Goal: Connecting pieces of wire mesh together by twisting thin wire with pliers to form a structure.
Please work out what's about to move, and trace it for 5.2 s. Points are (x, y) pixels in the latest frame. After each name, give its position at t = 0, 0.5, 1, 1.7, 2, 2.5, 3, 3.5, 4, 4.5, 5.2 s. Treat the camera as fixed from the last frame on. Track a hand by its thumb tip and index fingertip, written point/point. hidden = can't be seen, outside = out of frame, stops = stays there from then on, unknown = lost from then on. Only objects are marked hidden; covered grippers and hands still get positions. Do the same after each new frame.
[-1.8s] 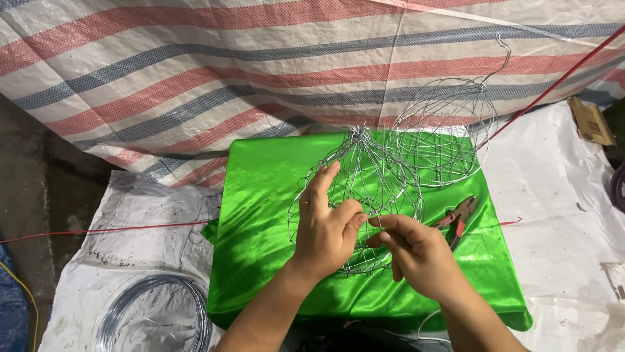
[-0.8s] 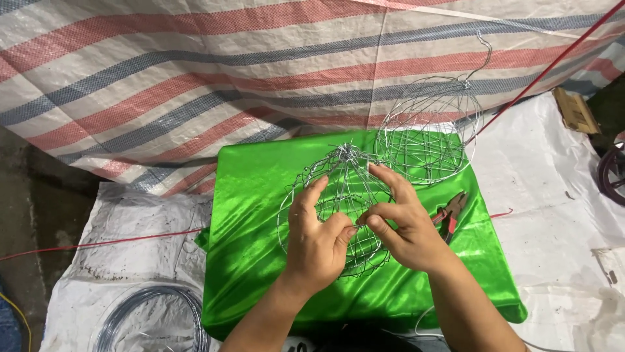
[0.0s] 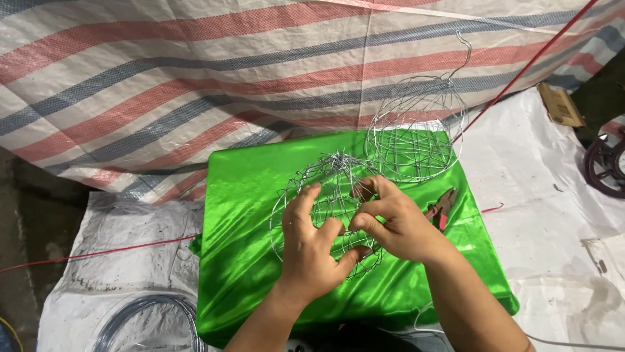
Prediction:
wire mesh cage without hook: (332, 217) (336, 215) (336, 215) (333, 218) (333, 217) (330, 212) (331, 211) (332, 199) (330, 192) (324, 180) (324, 181)
left hand: (369, 246)/(342, 228) (368, 247)/(344, 234) (364, 246)/(345, 235) (377, 248)/(345, 240) (377, 248)/(342, 241) (378, 235)/(341, 226) (372, 218)/(343, 217) (352, 186)/(350, 174) (351, 167)/(350, 151) (329, 148)/(328, 140) (325, 158)/(328, 156)
right hand: (354, 222)/(354, 227) (355, 233)/(360, 234) (350, 233)/(352, 232) (362, 214)/(360, 204) (364, 213)/(355, 194) (362, 183)/(357, 176) (357, 184)/(356, 182) (350, 158)/(349, 158) (354, 146)/(356, 151) (341, 142)/(341, 135) (332, 127)/(339, 128)

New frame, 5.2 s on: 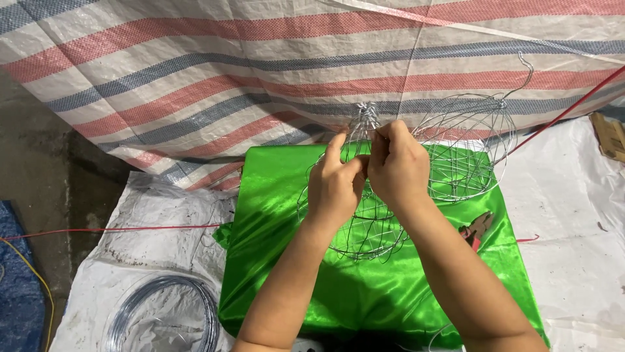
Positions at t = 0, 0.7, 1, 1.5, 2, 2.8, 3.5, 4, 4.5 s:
left hand: (364, 165)/(367, 163) (369, 162)/(371, 159) (368, 162)/(365, 161) (368, 164)/(363, 168) (371, 171)/(364, 170) (371, 180)/(362, 177) (365, 142)/(361, 117) (357, 126)/(357, 103) (357, 119)/(357, 98)
right hand: (374, 135)/(381, 137) (380, 159)/(377, 160) (381, 156)/(380, 157) (375, 158)/(377, 149) (371, 160)/(367, 154) (374, 164)/(379, 145) (379, 165)/(383, 176) (378, 152)/(384, 166) (378, 148)/(391, 162)

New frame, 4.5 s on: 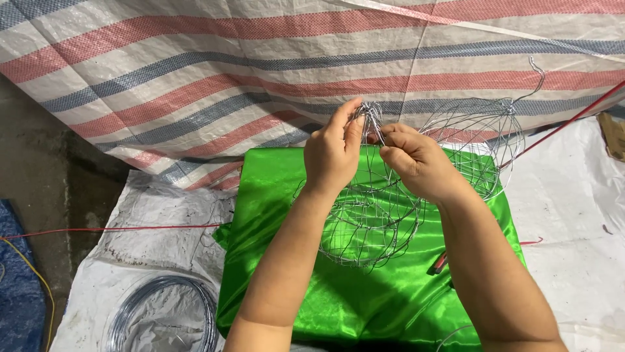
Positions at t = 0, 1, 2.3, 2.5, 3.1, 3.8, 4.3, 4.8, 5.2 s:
wire mesh cage without hook: (359, 192) (361, 190) (359, 199) (358, 201) (361, 203) (359, 209) (365, 205) stops
left hand: (359, 120)/(360, 99) (359, 114)/(359, 95) (364, 146)/(357, 117) (360, 149)/(356, 119) (361, 150)/(357, 121) (376, 171)/(359, 136) (385, 163)/(352, 134) (384, 169)/(358, 138) (382, 163)/(353, 133)
right hand: (380, 151)/(393, 166) (377, 145)/(390, 160) (360, 170)/(372, 176) (356, 169)/(368, 171) (358, 173)/(377, 148) (365, 198)/(384, 161) (365, 226)/(380, 207) (378, 222)/(381, 213) (371, 227)/(382, 208)

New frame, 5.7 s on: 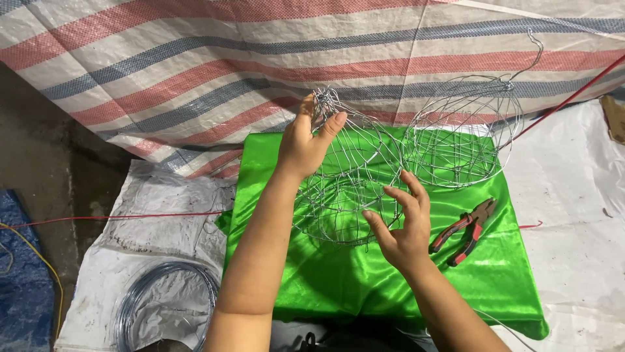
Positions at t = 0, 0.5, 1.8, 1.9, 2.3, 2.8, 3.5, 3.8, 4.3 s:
wire mesh cage without hook: (347, 176) (344, 174) (347, 175) (348, 175) (347, 176) (352, 178) (356, 181) (353, 181) (354, 194)
left hand: (344, 114)/(321, 98) (334, 112)/(318, 105) (339, 118)/(321, 109) (339, 117)/(320, 109) (340, 119)/(325, 110) (357, 125)/(333, 111) (364, 134)/(336, 117) (363, 132)/(338, 116) (370, 165)/(347, 130)
right hand: (364, 211)/(386, 187) (370, 210)/(380, 205) (374, 203)/(380, 200) (376, 202)/(381, 199) (375, 203)/(397, 178) (381, 211)/(407, 177) (385, 213)/(411, 183) (382, 212)/(402, 185) (433, 220)/(479, 195)

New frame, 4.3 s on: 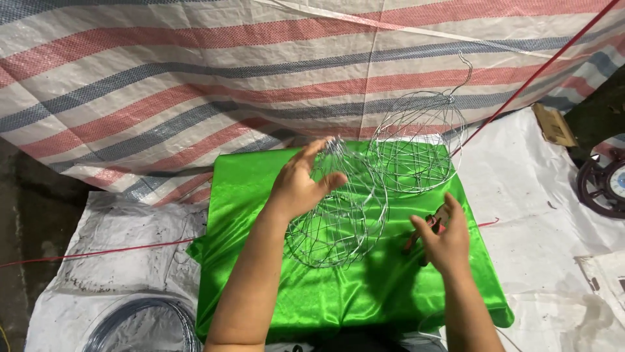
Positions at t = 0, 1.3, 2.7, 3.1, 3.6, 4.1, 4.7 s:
wire mesh cage without hook: (337, 203) (348, 195) (346, 195) (349, 187) (347, 179) stops
red-handled pliers: (431, 228) (415, 256) (379, 272) (382, 274) (364, 258) stops
left hand: (350, 174)/(325, 144) (345, 197)/(319, 154) (331, 180)/(309, 150) (338, 171)/(310, 145) (334, 167)/(301, 141) (331, 168)/(300, 144) (328, 166)/(299, 144)
right hand: (410, 222)/(448, 196) (436, 290)/(400, 259) (388, 293)/(365, 272) (390, 308)/(369, 275) (376, 284)/(352, 262) (370, 278)/(349, 260) (370, 275)/(350, 257)

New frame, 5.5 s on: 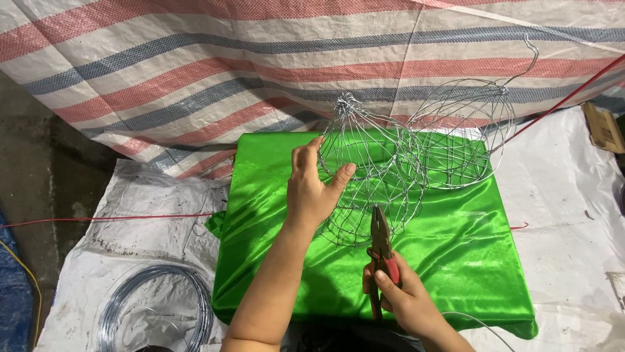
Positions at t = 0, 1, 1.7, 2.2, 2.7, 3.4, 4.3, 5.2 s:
wire mesh cage without hook: (368, 176) (378, 183) (380, 185) (361, 169) (365, 170) (369, 173) (382, 184) (378, 189)
red-handled pliers: (382, 252) (394, 242) (399, 244) (396, 261) (369, 246) (379, 250) (393, 270) (387, 249)
left hand: (350, 165)/(320, 138) (374, 193)/(337, 142) (382, 197)/(342, 145) (347, 175)/(308, 125) (357, 182)/(315, 132) (361, 185)/(318, 137) (362, 207)/(347, 161) (371, 223)/(352, 165)
right hand: (377, 274)/(368, 260) (403, 269)/(379, 246) (400, 262)/(377, 248) (401, 289)/(381, 261) (378, 271)/(353, 245) (383, 265)/(363, 250) (406, 297)/(378, 271) (388, 268)/(366, 245)

